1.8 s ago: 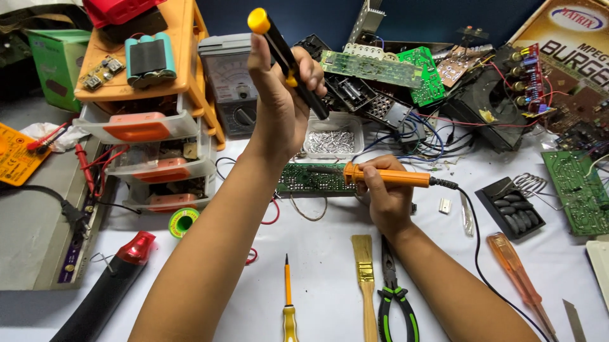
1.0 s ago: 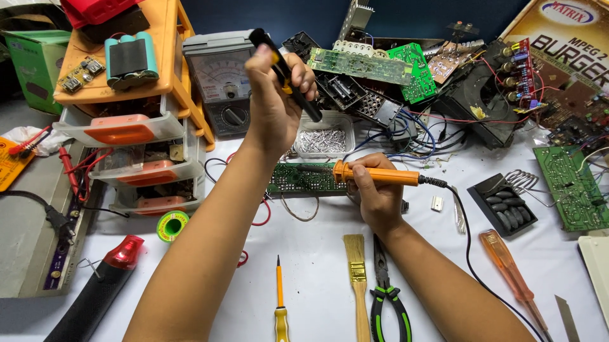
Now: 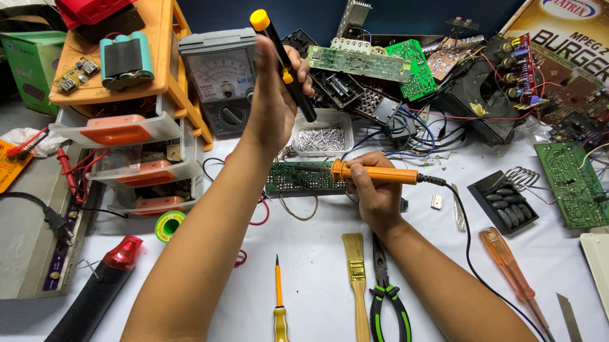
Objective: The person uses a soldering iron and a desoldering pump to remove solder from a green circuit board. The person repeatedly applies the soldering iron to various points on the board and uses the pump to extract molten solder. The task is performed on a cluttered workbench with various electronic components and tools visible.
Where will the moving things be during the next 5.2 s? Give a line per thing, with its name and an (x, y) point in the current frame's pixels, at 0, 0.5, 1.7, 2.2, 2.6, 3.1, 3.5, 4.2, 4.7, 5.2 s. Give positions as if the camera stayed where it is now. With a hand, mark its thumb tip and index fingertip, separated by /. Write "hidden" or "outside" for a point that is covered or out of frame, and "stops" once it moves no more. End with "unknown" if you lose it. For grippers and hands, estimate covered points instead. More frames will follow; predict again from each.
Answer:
black and yellow desoldering pump: (286, 69) (275, 70) (196, 109) (218, 125) (221, 125) (157, 116) (135, 107) (205, 118) (203, 141) (186, 154)
orange soldering iron: (357, 172) (357, 172) (392, 137) (345, 135) (348, 134) (351, 105) (374, 115) (432, 137) (414, 156) (390, 150)
left hand: (261, 50)/(298, 73) (268, 52)/(284, 68) (153, 90)/(178, 91) (176, 106)/(201, 108) (180, 105)/(203, 107) (101, 103)/(130, 99) (106, 102)/(113, 93) (197, 128)/(204, 102) (194, 151)/(211, 127) (184, 166)/(197, 145)
right hand: (356, 166)/(353, 169) (357, 166)/(353, 170) (383, 148)/(383, 132) (312, 157)/(325, 141) (317, 155)/(329, 140) (330, 121)/(334, 109) (357, 126)/(363, 116) (442, 131)/(429, 128) (427, 146)/(406, 143) (396, 141)/(385, 141)

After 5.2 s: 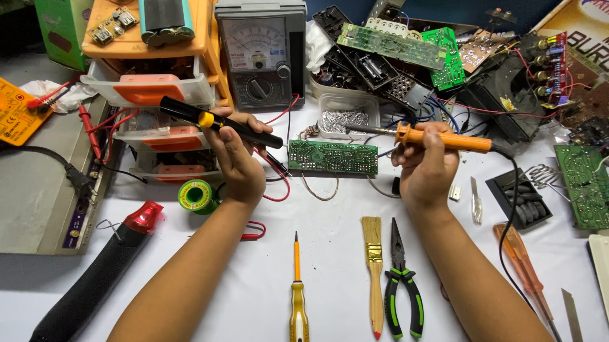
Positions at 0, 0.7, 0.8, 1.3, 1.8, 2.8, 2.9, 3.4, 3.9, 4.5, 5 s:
black and yellow desoldering pump: (223, 123) (233, 126) (232, 125) (235, 128) (241, 130) (244, 130) (244, 130) (237, 130) stops
orange soldering iron: (422, 138) (392, 150) (389, 149) (396, 151) (394, 152) (391, 153) (391, 153) (388, 155) (371, 158) stops
left hand: (220, 135)/(233, 115) (230, 134)/(243, 115) (231, 135)/(244, 116) (228, 139)/(241, 117) (238, 142)/(251, 119) (242, 142)/(254, 118) (241, 141)/(254, 118) (238, 140)/(246, 115) stops
right hand: (431, 129)/(417, 129) (398, 138)/(389, 141) (395, 138)/(388, 140) (406, 139)/(394, 143) (404, 140)/(392, 144) (402, 142)/(390, 147) (401, 141)/(389, 147) (399, 142)/(387, 147) (376, 153)/(368, 153) stops

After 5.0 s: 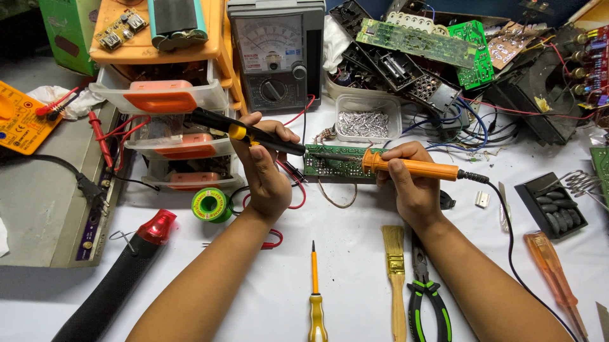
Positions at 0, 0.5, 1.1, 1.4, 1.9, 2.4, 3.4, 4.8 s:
black and yellow desoldering pump: (249, 134) (249, 132) (249, 132) (253, 131) (260, 130) (263, 100) (338, 57) (343, 63)
orange soldering iron: (389, 164) (390, 165) (391, 164) (390, 165) (391, 165) (419, 162) stops
left hand: (249, 147)/(260, 117) (250, 147)/(259, 116) (251, 146)/(259, 115) (255, 146)/(263, 116) (263, 143)/(271, 118) (270, 106)/(273, 81) (328, 41)/(345, 54) (336, 45)/(351, 61)
right hand: (396, 161)/(385, 158) (396, 161)/(386, 158) (396, 161)/(386, 159) (395, 161)/(385, 159) (394, 160)/(385, 158) (432, 149)/(416, 155) (427, 152)/(416, 160) (425, 152)/(415, 160)

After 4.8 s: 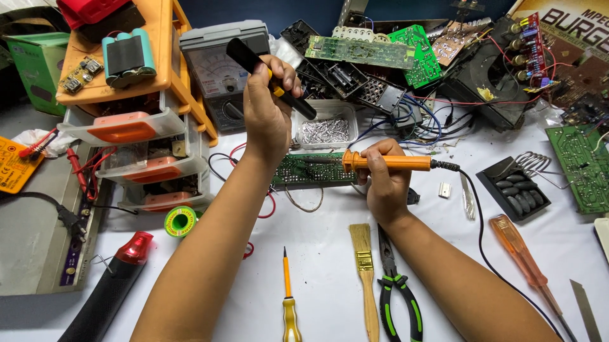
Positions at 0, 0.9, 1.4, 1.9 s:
black and yellow desoldering pump: (273, 81) (270, 76) (195, 161) (170, 221)
orange soldering iron: (370, 161) (371, 162) (547, 121) outside
left hand: (263, 66)/(280, 78) (287, 75)/(280, 58) (198, 165)/(193, 147) (163, 226)/(162, 211)
right hand: (372, 151)/(366, 159) (374, 151)/(367, 159) (563, 109)/(551, 116) outside

